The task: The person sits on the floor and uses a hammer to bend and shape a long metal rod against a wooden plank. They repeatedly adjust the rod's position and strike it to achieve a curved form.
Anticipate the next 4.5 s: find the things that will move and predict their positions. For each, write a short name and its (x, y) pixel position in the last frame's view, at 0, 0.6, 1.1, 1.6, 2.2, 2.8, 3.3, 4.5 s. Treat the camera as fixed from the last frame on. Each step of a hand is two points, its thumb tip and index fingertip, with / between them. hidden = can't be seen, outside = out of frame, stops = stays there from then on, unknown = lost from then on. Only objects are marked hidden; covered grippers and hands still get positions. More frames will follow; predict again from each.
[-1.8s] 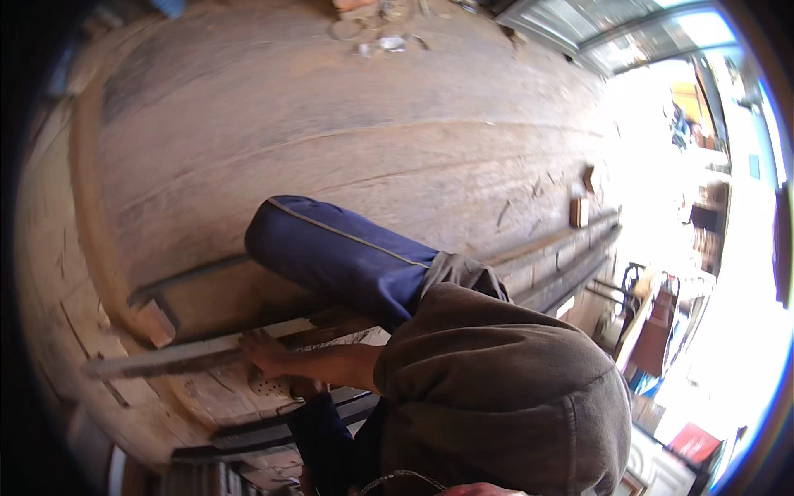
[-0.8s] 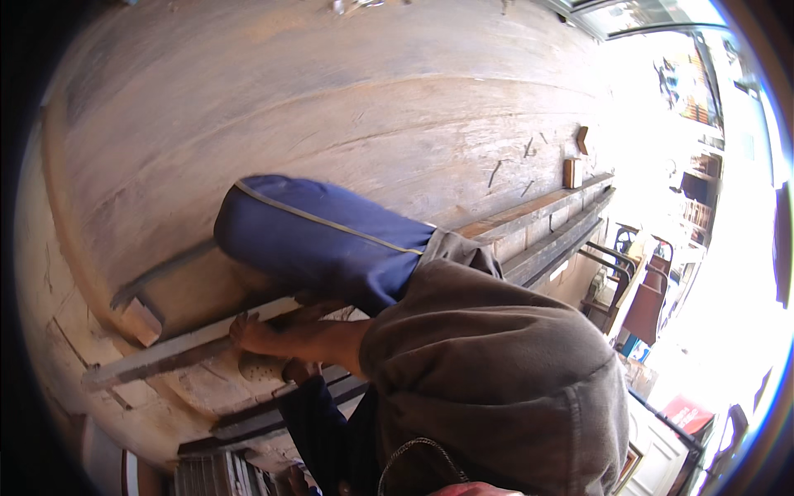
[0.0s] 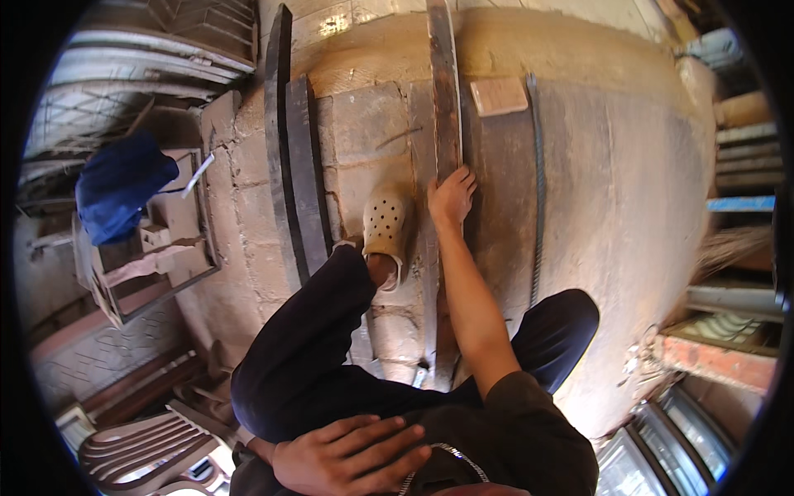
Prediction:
long wooden plank with a white-painted side: (448, 155) (442, 218) (441, 185) (432, 193) (443, 223) (437, 195) (430, 242) (436, 244)
left hand: (404, 477)/(424, 448) (364, 489)/(404, 462) (364, 492)/(416, 472) (348, 491)/(399, 459) (351, 492)/(409, 459) outside/(428, 474) (402, 494)/(428, 472) (545, 427)/(597, 404)
right hand: (435, 181)/(464, 170) (430, 261)/(458, 252) (424, 200)/(461, 187) (423, 209)/(453, 198) (423, 245)/(465, 233) (423, 212)/(452, 193) (419, 274)/(448, 255) (524, 274)/(539, 279)

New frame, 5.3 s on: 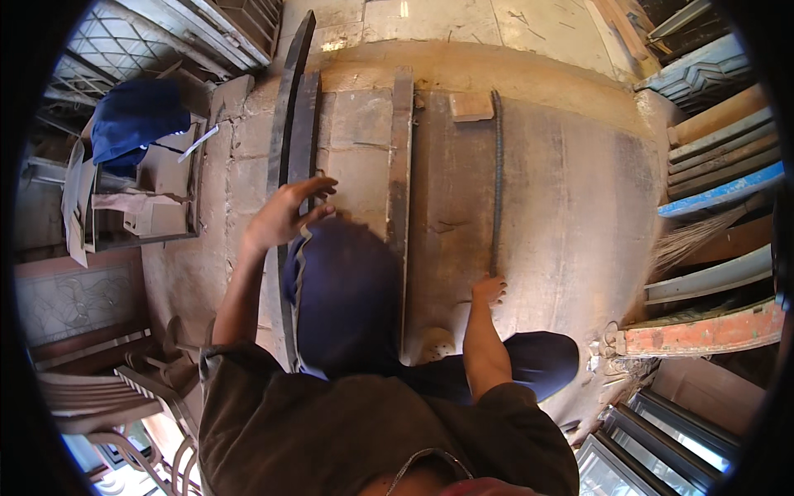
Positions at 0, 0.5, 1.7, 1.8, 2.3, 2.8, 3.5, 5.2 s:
ribbed metal rod (rebar crowbar): (498, 205) (497, 192) (425, 202) (428, 193) (429, 191) (416, 186) (426, 195) (429, 37)
small wooden block: (471, 107) (471, 107) (468, 115) (469, 117) (422, 110) (423, 114) (419, 102) (415, 110)
left hand: (329, 211)/(334, 184) (428, 210)/(447, 182) (456, 128)/(456, 93) (457, 134)/(461, 100) (401, 107)/(424, 104) (409, 109)/(418, 124) (413, 101)/(410, 115) (413, 108)/(404, 120)
right hand: (485, 276)/(499, 281) (507, 268)/(512, 282) (444, 376)/(445, 387) (442, 366)/(442, 378) (451, 355)/(449, 370) (436, 348)/(438, 366) (471, 375)/(472, 407) outside

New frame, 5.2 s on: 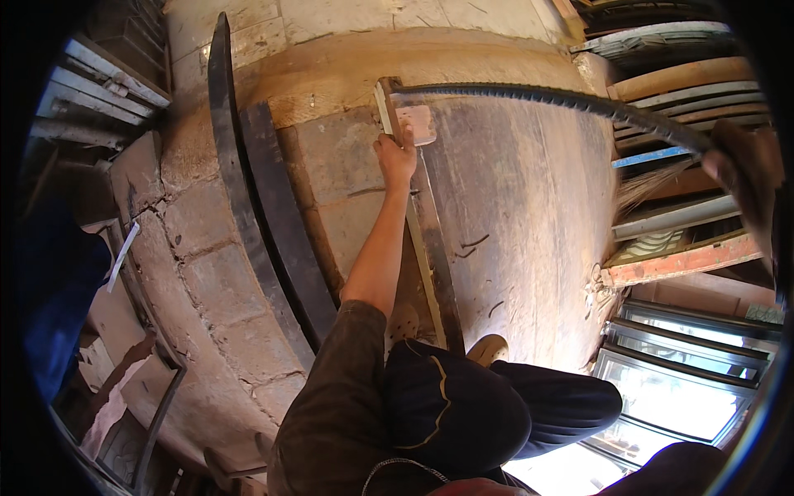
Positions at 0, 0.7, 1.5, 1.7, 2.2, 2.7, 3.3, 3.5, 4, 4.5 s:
ribbed metal rod (rebar crowbar): (564, 99) (558, 143) (566, 183) (563, 190) (560, 163) (558, 152) (545, 231) (505, 227) (432, 212) (423, 203)
small wooden block: (414, 125) (411, 119) (420, 119) (420, 118) (416, 107) (406, 105) (419, 112) stops
left hand: (417, 125)/(397, 137) (408, 122)/(389, 134) (415, 121)/(393, 130) (413, 117)/(393, 129) (406, 105)/(384, 116) (420, 104)/(398, 114) (505, 177)/(498, 147) (558, 343)/(540, 303) (487, 318)/(488, 291) (479, 280)/(477, 257)
right hand: (713, 187)/(722, 180) (672, 235)/(683, 233) (682, 299)/(689, 284) (672, 302)/(679, 289) (674, 279)/(679, 271) (691, 273)/(697, 270) (616, 356)/(616, 309) (561, 367)/(565, 329) (460, 325)/(474, 315) (459, 308)/(463, 309)

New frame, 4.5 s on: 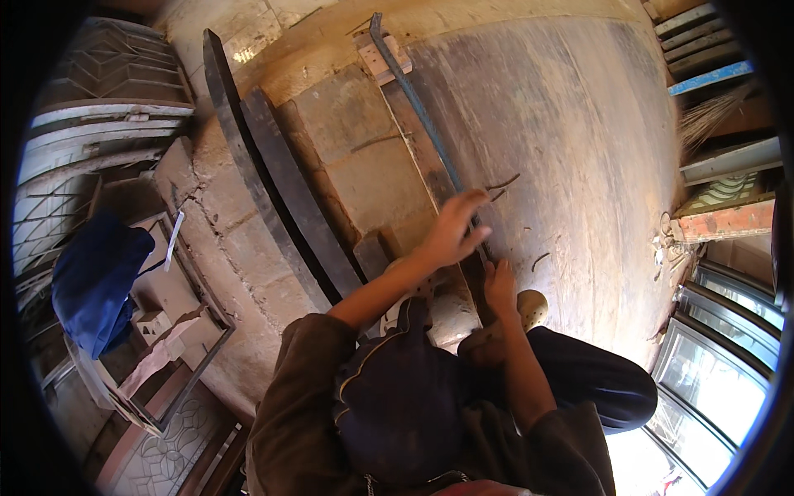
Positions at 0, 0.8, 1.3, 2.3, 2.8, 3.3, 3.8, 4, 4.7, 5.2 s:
long wooden plank with a white-painted side: (434, 180) (434, 180) (434, 180) (434, 180) (492, 305) (490, 310) (496, 314) (497, 312) (493, 298) (477, 295)
ribbed metal rod (rebar crowbar): (442, 151) (490, 237) (548, 246) (517, 239) stops
small wooden block: (386, 58) (386, 58) (389, 57) (303, 205) hidden hidden hidden hidden (309, 215) (309, 215)
left hand: (486, 229)/(484, 202) (343, 147)/(348, 151) (409, 61)/(376, 26) (320, 205)/(286, 168) (446, 248)/(481, 208) (443, 245)/(463, 215) (464, 240)/(495, 210) (473, 239)/(497, 204) (459, 247)/(479, 215) (440, 240)/(464, 220)
right hand: (488, 264)/(496, 265) (549, 388)/(552, 399) (633, 360)/(643, 361) (528, 340)/(535, 337) (480, 353)/(503, 352) (483, 350)/(504, 351) (500, 346)/(517, 343) (501, 348)/(516, 343) (490, 344)/(521, 336) (481, 340)/(501, 336)

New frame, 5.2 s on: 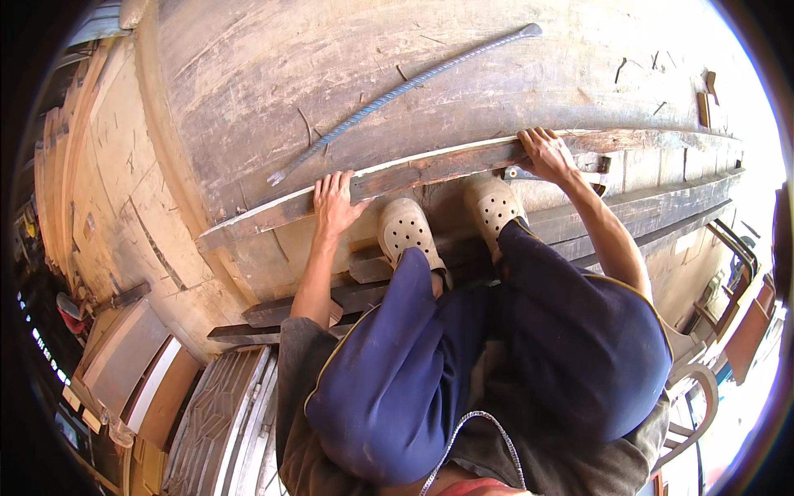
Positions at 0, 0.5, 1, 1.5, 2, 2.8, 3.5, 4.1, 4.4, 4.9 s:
long wooden plank with a white-painted side: (447, 162) (451, 135) (461, 164) (473, 146) (456, 147) (404, 168) (366, 170) stops
claw hammer with orange and black handle: (540, 175) (540, 175) (540, 175) (540, 175) (540, 175) (540, 175) (540, 175) (552, 179) (563, 176) (331, 205)
left hand: (369, 199)/(350, 172) (356, 178)/(334, 147) (367, 200)/(349, 172) (336, 190)/(311, 170) (321, 188)/(330, 190) (344, 178)/(356, 193) (262, 226)/(252, 233) (238, 224)/(236, 226) (258, 222)/(247, 222) (459, 160)/(402, 118)
right hand: (521, 162)/(524, 135) (528, 138)/(529, 113) (526, 163)/(524, 135) (526, 151)/(531, 119) (521, 157)/(518, 118) (540, 141)/(529, 118) (565, 194)/(572, 177) (574, 183)/(576, 165) (582, 183)/(585, 173) (445, 195)/(433, 144)

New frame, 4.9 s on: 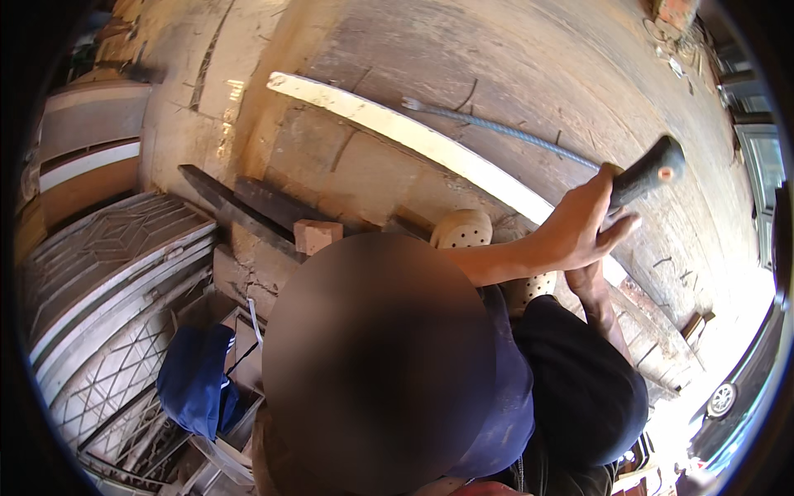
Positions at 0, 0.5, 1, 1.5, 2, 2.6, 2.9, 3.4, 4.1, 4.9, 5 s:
claw hammer with orange and black handle: (617, 196) (290, 120) (289, 119) (284, 99) (280, 115) (439, 171) (501, 187) (502, 227) (456, 236) (517, 164) (513, 161)
left hand: (623, 232)/(614, 184) (257, 102)/(262, 116) (251, 102)/(256, 112) (245, 74)/(245, 85) (244, 93)/(247, 102) (458, 167)/(442, 175) (468, 169)/(468, 189) (479, 253)/(486, 224) (492, 237)/(485, 228) (327, 105)/(302, 96) (319, 103)/(293, 95)
right hand: (558, 241)/(573, 205) (578, 236)/(584, 213) (571, 230)/(574, 212) (582, 234)/(585, 215) (576, 234)/(580, 221) (591, 217)/(598, 209) (535, 238)/(540, 207) (508, 263)/(511, 258) (485, 248)/(482, 237) (535, 213)/(544, 222) (532, 213)/(541, 221)

